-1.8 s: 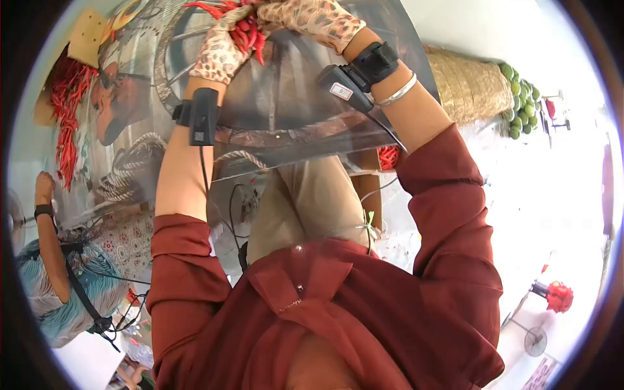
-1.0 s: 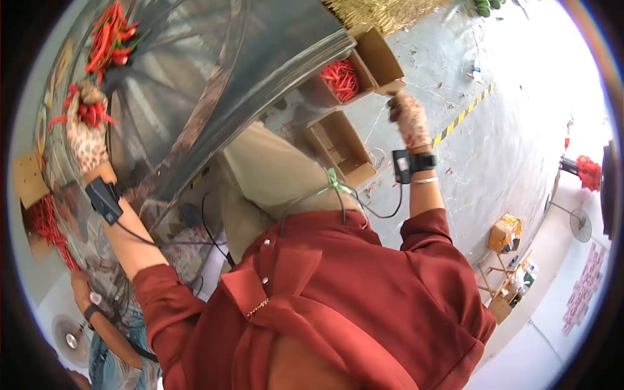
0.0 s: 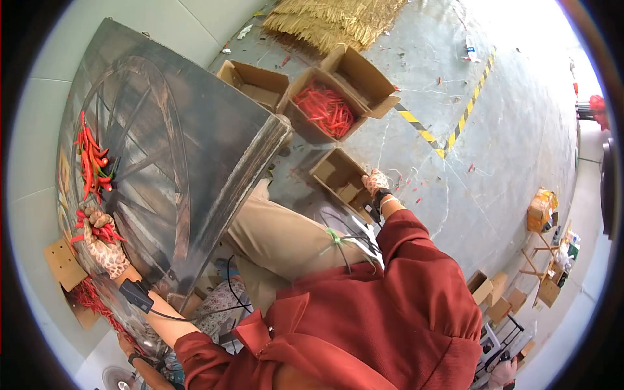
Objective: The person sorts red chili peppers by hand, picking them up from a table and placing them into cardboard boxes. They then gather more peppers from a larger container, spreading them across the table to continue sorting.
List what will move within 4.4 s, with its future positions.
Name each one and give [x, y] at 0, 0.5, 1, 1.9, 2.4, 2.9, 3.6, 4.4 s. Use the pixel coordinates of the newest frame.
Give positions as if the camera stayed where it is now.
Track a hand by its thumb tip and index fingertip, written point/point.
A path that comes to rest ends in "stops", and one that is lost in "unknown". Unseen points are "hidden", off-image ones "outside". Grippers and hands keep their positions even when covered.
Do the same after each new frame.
empty cardboard box: [342, 181] [339, 184] [362, 198] [372, 202] hidden hidden hidden hidden
bunch of red chili peppers: [100, 231] [100, 231] [103, 230] [99, 226] [95, 233] [90, 240] [94, 229] [93, 238]
left hand: [84, 219]/[84, 205] [84, 221]/[84, 206] [87, 221]/[85, 206] [87, 220]/[84, 205] [85, 225]/[84, 211] [80, 233]/[80, 225] [84, 228]/[83, 222] [79, 238]/[77, 229]
right hand: [365, 176]/[370, 175] [359, 179]/[360, 178] [384, 197]/[384, 197] [397, 211]/[400, 210] [439, 224]/[441, 222] [120, 129]/[109, 128] [75, 185]/[69, 177] [88, 182]/[86, 165]

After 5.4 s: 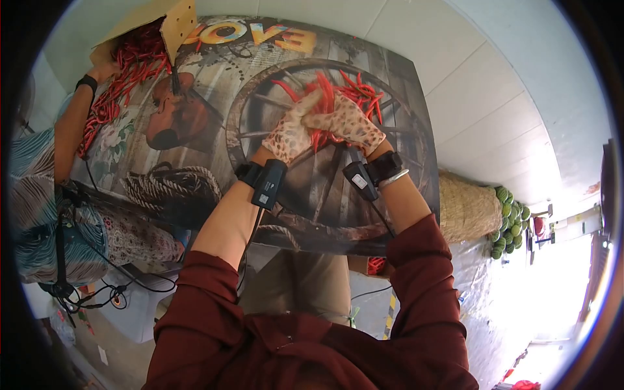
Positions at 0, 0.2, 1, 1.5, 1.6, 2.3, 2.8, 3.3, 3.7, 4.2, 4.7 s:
bunch of red chili peppers: [321, 107] [324, 108] [346, 100] [438, 122] [459, 161] [422, 266] [393, 260] hidden hidden hidden hidden
right hand: [306, 122]/[314, 102] [309, 121]/[316, 102] [330, 113]/[338, 87] [442, 118]/[434, 112] [469, 152]/[461, 145] [415, 263]/[425, 258] [393, 260]/[404, 258] [436, 250]/[435, 248] [442, 183]/[440, 177] [343, 124]/[364, 109] [355, 115]/[363, 106]

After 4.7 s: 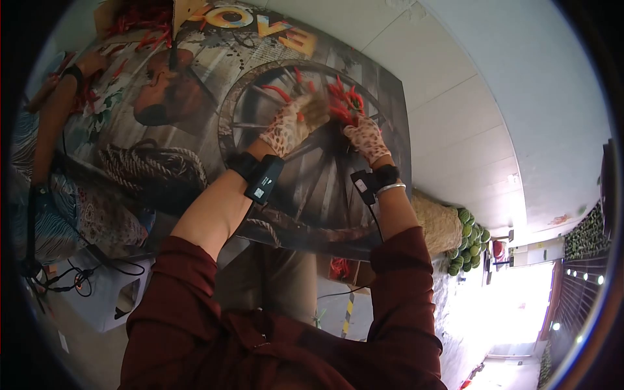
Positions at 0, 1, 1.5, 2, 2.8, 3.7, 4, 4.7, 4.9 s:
bunch of red chili peppers: hidden [306, 120] [305, 119] [287, 110] hidden hidden [297, 127] [284, 108] [282, 104]
left hand: [306, 96]/[318, 96] [310, 100]/[320, 99] [308, 96]/[314, 103] [296, 118]/[301, 90] [293, 110]/[294, 90] [292, 110]/[290, 103] [303, 135]/[307, 119] [287, 94]/[291, 93] [285, 91]/[290, 91]
right hand: [346, 125]/[355, 117] [346, 128]/[351, 113] [362, 146]/[363, 137] [308, 137]/[313, 114] [328, 119]/[335, 111] [346, 128]/[343, 114] [356, 124]/[356, 115] [340, 100]/[365, 88] [311, 92]/[335, 73]

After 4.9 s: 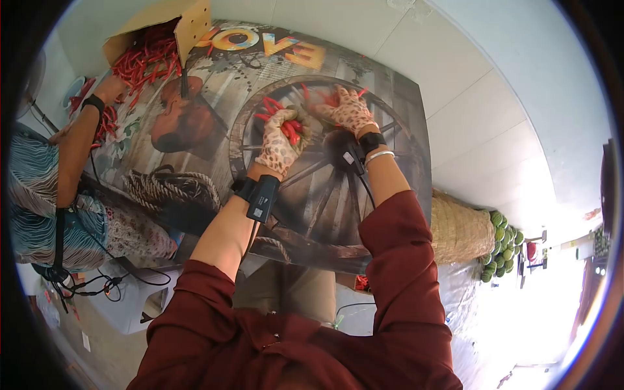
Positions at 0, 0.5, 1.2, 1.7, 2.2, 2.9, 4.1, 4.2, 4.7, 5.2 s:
bunch of red chili peppers: [288, 125] [288, 125] [294, 126] [295, 127] [303, 131] [316, 140] [312, 138] [318, 141] [308, 138] [301, 138]
curved red chili pepper: hidden hidden hidden hidden hidden hidden [459, 227] [463, 260] [422, 292] hidden
left hand: [289, 112]/[294, 111] [290, 110]/[297, 109] [297, 114]/[302, 112] [297, 113]/[302, 110] [305, 119]/[312, 117] [321, 134]/[331, 131] [316, 126]/[322, 124] [323, 127]/[331, 126] [314, 123]/[319, 121] [304, 122]/[310, 118]
right hand: [317, 109]/[341, 86] [327, 119]/[329, 103] [384, 129]/[389, 123] [349, 144]/[361, 123] [360, 138]/[362, 131] [336, 136]/[341, 117] [459, 241]/[455, 233] [462, 272]/[458, 265] [423, 297]/[426, 295] [456, 250]/[454, 242]

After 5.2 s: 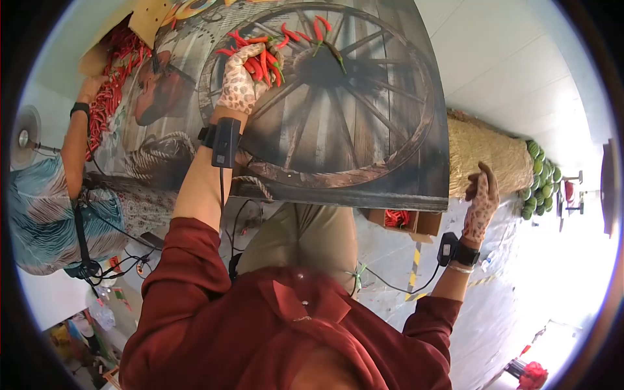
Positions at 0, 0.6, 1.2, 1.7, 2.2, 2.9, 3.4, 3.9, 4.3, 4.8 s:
bunch of red chili peppers: [261, 64] [241, 59] [229, 56] [235, 55] [244, 56] [236, 49] [236, 53] [235, 58] [227, 59] [211, 59]
red and green chili pepper pair: hidden hidden hidden hidden hidden hidden hidden hidden [308, 66] [287, 51]
left hand: [258, 47]/[266, 41] [234, 45]/[242, 37] [216, 43]/[228, 36] [228, 43]/[238, 38] [237, 42]/[247, 38] [227, 35]/[236, 29] [222, 41]/[229, 34] [226, 45]/[238, 35] [216, 46]/[231, 40] [195, 50]/[208, 37]
right hand: [484, 174]/[481, 164] [333, 56]/[345, 51] [278, 31]/[298, 9] [281, 50]/[278, 36] [282, 20]/[285, 18] [215, 12]/outside [275, 49]/[279, 45] [270, 40]/[273, 34] [299, 53]/[301, 47] [270, 41]/[274, 40]

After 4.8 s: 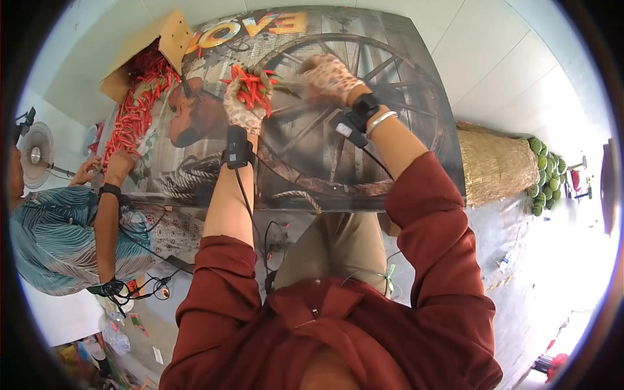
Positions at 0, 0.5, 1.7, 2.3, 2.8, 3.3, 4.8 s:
bunch of red chili peppers: [252, 89] [241, 92] [267, 139] [356, 243] [412, 266] [425, 237] [418, 219]
red and green chili pepper pair: [317, 82] [297, 69] [472, 203] [469, 270] [466, 297] [458, 246] hidden
left hand: [237, 80]/[247, 68] [224, 83]/[233, 73] [253, 122]/[267, 109] [357, 242]/[372, 221] [428, 274]/[436, 268] [438, 236]/[437, 239] [409, 208]/[404, 209]
right hand: [304, 73]/[304, 72] [300, 80]/[304, 77] [469, 212]/[469, 209] [467, 274]/[463, 270] [465, 298]/[462, 296] [456, 248]/[455, 249] [442, 252]/[441, 252]

